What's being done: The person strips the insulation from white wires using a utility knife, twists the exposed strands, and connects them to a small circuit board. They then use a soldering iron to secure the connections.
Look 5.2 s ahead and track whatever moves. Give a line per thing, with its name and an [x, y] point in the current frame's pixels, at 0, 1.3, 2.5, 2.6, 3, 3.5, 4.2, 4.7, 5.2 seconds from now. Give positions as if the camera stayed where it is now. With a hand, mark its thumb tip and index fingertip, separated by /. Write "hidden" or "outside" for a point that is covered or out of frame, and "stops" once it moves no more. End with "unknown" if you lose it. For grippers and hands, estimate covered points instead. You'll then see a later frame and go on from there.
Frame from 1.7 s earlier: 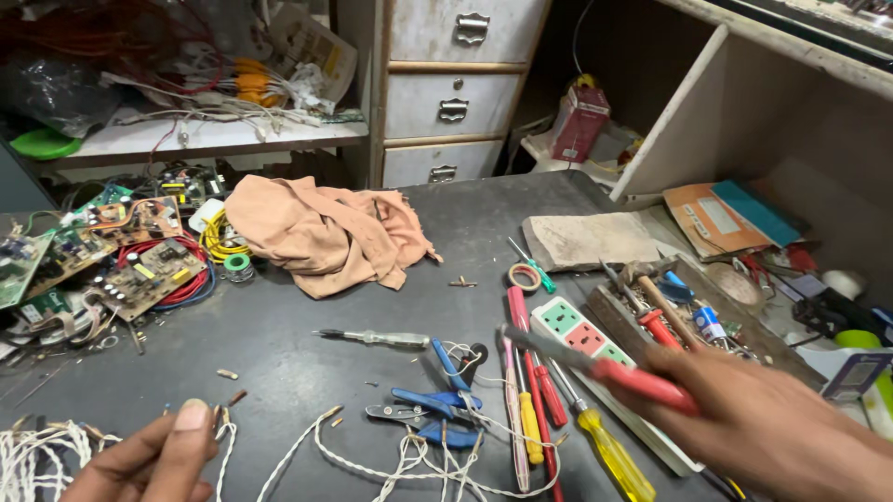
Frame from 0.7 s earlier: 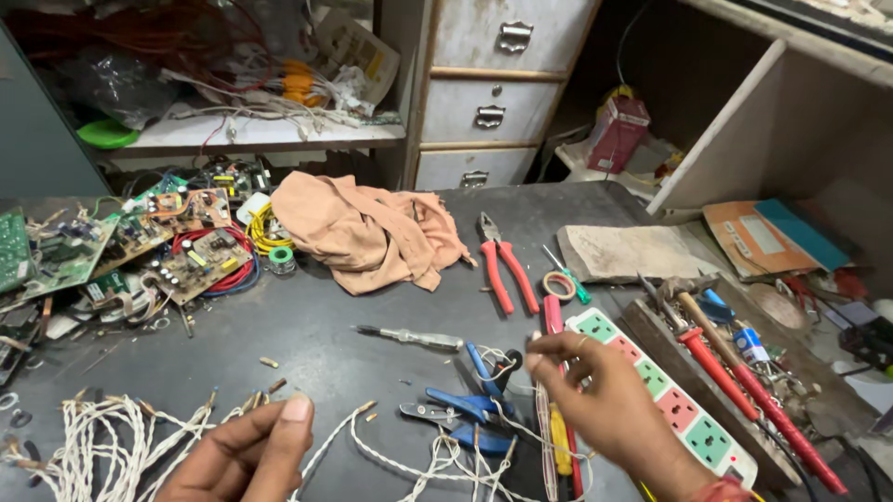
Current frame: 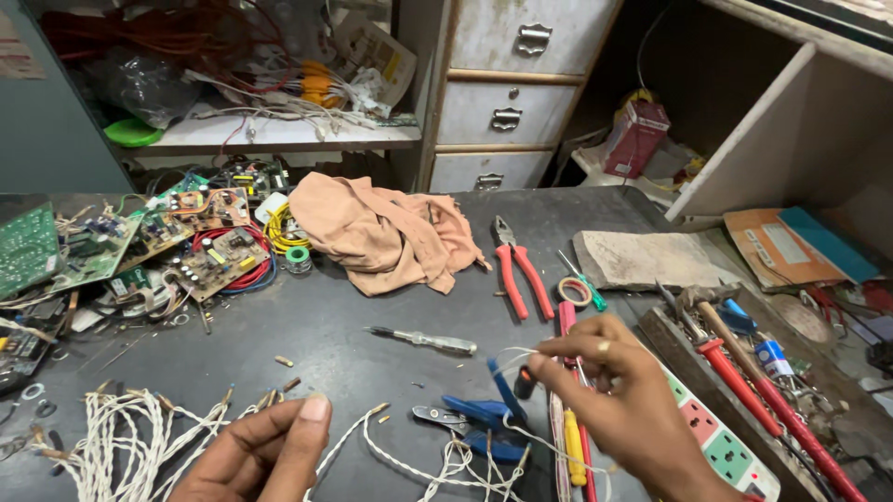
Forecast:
small circuit board with black casing and white leads: [527, 379] [466, 437] [426, 446] [429, 442] [421, 442] [435, 426] [420, 445] [388, 443] [368, 438]
white twisted wire strand: [366, 428] outside stops
left hand: [322, 409]/[308, 417] [393, 448]/[361, 439] [413, 476]/[399, 431] [412, 475]/[399, 431] [403, 470]/[395, 423] [383, 461]/[382, 423] [369, 467]/[375, 444] [371, 464]/[376, 435] [354, 457]/[359, 433]
right hand: [537, 369]/[541, 358] [497, 381]/[494, 394] [493, 404]/[484, 408] [497, 403]/[484, 409] [437, 454]/[451, 388] [441, 451]/[441, 413] [427, 484]/[423, 434] [461, 435]/[466, 382] [585, 371]/[600, 372]

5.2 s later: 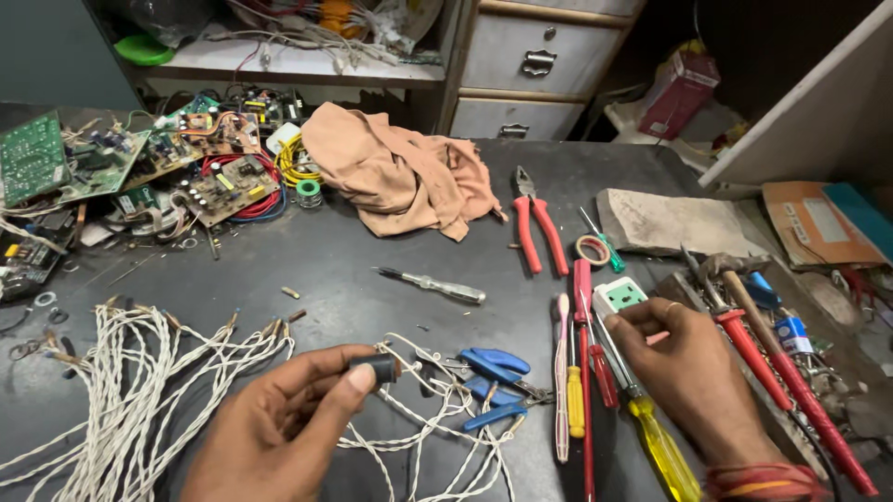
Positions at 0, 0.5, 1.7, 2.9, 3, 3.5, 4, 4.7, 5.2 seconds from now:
small circuit board with black casing and white leads: [375, 370] [359, 357] [355, 355] [381, 349] [379, 357] [369, 365] [359, 378] [375, 383] [375, 382]
small blue-handled cutters: [502, 404] [502, 404] [545, 333] [537, 322] [537, 321] [499, 344] [481, 403] [469, 414] [445, 415]
left hand: [360, 384]/[366, 362] [342, 368]/[347, 353] [325, 346]/[354, 344] [357, 360]/[366, 351] [359, 359]/[367, 349] [331, 356]/[343, 346] [343, 354]/[346, 362] [358, 363]/[366, 370] [358, 344]/[371, 356]
right hand: [604, 322]/[620, 326] [619, 366]/[634, 368] [551, 364]/[544, 337] [498, 292]/[513, 270] [490, 296]/[504, 277] [454, 331]/[461, 330] [445, 404]/[451, 403] [430, 416]/[445, 412] [429, 431]/[422, 395]

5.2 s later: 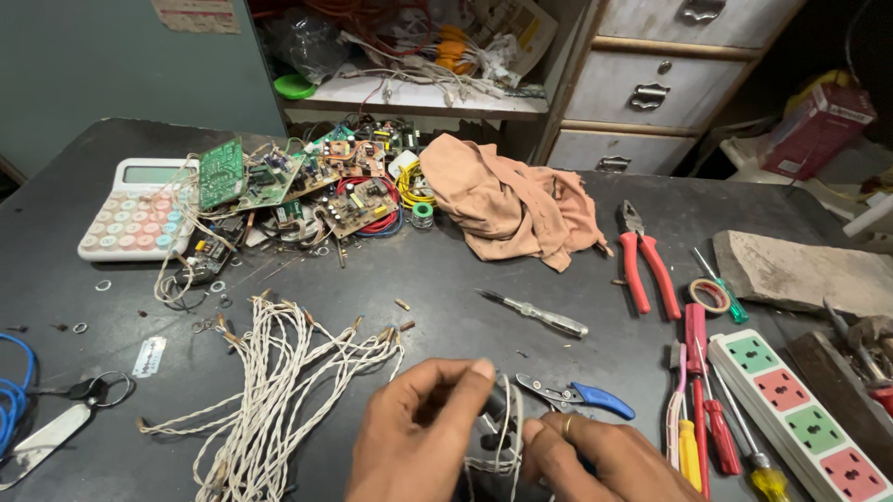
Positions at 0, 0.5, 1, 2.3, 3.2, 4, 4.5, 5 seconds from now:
small circuit board with black casing and white leads: [494, 407] [451, 403] [499, 392] [535, 393] [482, 374] [517, 393] [529, 382] [543, 395]
small blue-handled cutters: [544, 452] hidden hidden [605, 442] [620, 398] [615, 439] [622, 447] hidden
left hand: [484, 369]/[489, 382] [387, 317]/[417, 329] [398, 321]/[420, 322] [484, 366]/[480, 341] [463, 354]/[470, 368] [494, 379]/[500, 389] [517, 392]/[523, 386] [530, 414]/[529, 386]
right hand: [534, 465]/[529, 428] [486, 464]/[497, 431] [540, 434]/[530, 417] [568, 417]/[570, 410] [620, 393]/[618, 406] [538, 415]/[548, 404] [546, 410]/[553, 405] [592, 375]/[578, 368]

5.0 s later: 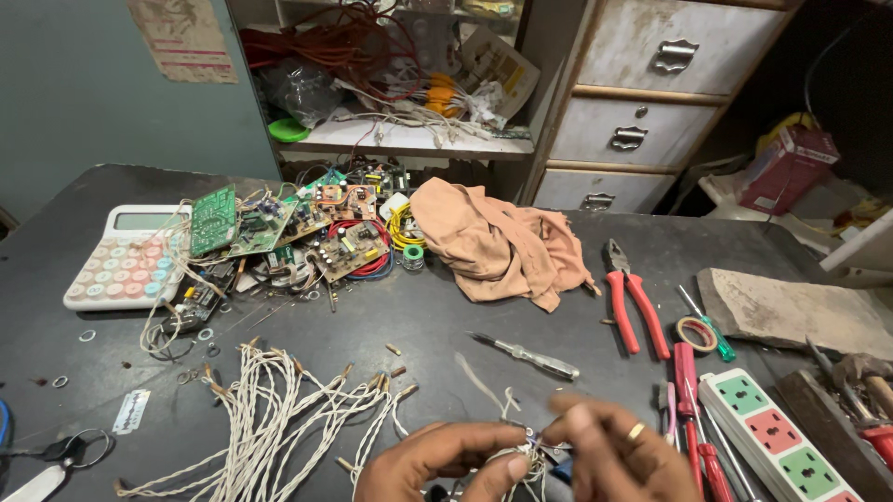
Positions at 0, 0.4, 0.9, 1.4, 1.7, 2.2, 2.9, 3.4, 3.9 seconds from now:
small circuit board with black casing and white leads: [530, 441] [539, 452] [553, 428] [554, 426] [545, 418] [543, 439] [541, 451] [488, 380] [480, 369]
small blue-handled cutters: hidden hidden hidden hidden hidden hidden hidden [575, 451] [599, 429]
blue-handled wire stripper: [561, 467] [561, 467] [561, 467] [561, 467] [561, 467] [561, 467] [561, 467] [561, 467] [617, 475]
white twisted wire strand: hidden hidden hidden [503, 478] [528, 476] [470, 460] [480, 492] [506, 485] [512, 454]
left hand: [517, 464]/[516, 433] [523, 485]/[528, 458] outside/[534, 474] [487, 475]/[459, 399] [450, 500]/[447, 464] [419, 497]/[397, 420] [510, 479]/[501, 469] [463, 408]/[459, 391] [452, 397]/[445, 386]
right hand: [579, 418]/[565, 410] [566, 421]/[531, 434] [581, 423]/[542, 401] [585, 418]/[556, 400] [565, 425]/[546, 407] [572, 435]/[560, 425] [572, 440]/[564, 439] [548, 499]/[558, 422] outside/[574, 441]

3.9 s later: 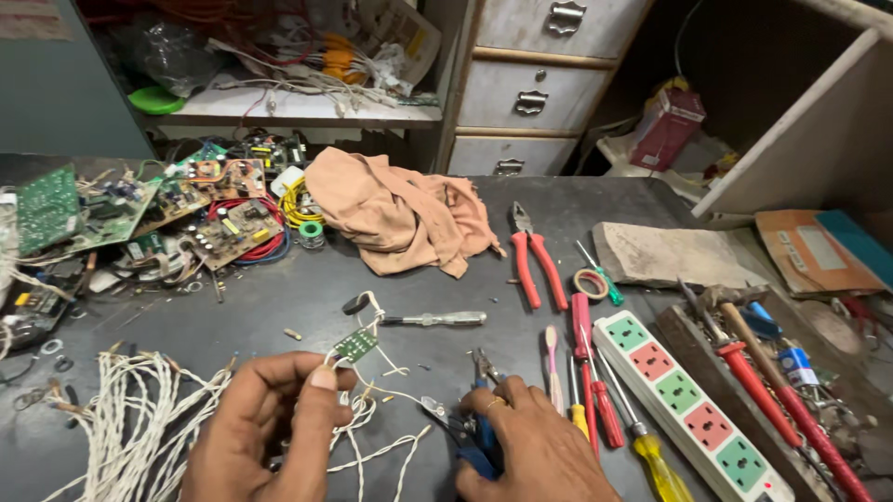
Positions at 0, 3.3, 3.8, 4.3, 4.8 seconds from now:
small circuit board with black casing and white leads: [354, 346] hidden [422, 458] [364, 429] [369, 419]
small blue-handled cutters: [484, 388] [510, 354] stops
blue-handled wire stripper: [465, 435] [496, 396] stops
white twisted wire strand: [360, 432] hidden outside [306, 478] [310, 460]

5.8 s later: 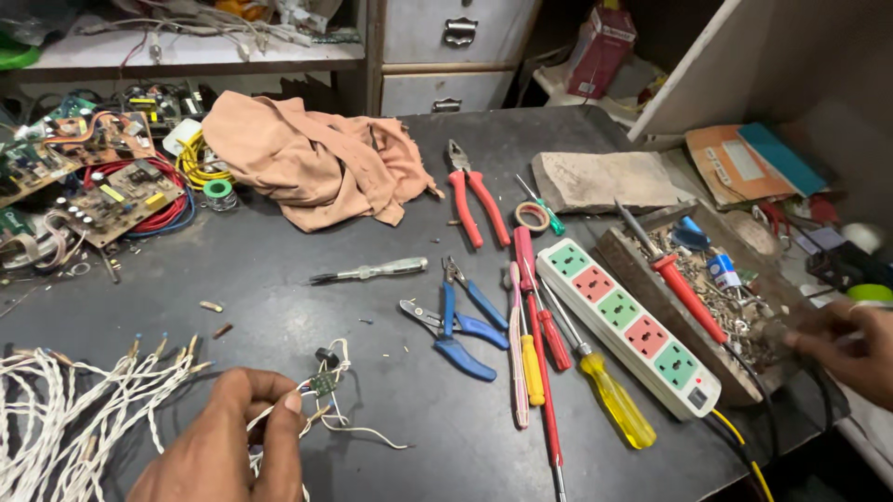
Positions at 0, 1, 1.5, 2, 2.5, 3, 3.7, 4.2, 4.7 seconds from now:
small circuit board with black casing and white leads: [322, 382] [321, 390] [325, 392] [326, 390] [323, 394] [321, 395] [322, 397] [317, 396] [302, 396]
white power strip with green and red sockets: [624, 318] [624, 318] [615, 313] [620, 317] [619, 321] [604, 343] [605, 339] [612, 329] hidden
right hand: [789, 344]/[800, 331] [625, 279]/[607, 252] [602, 277]/[585, 253] [636, 302]/[620, 281] [692, 359]/[686, 345] [665, 375]/[646, 348] [650, 375]/[615, 353] [640, 366]/[633, 352] unknown

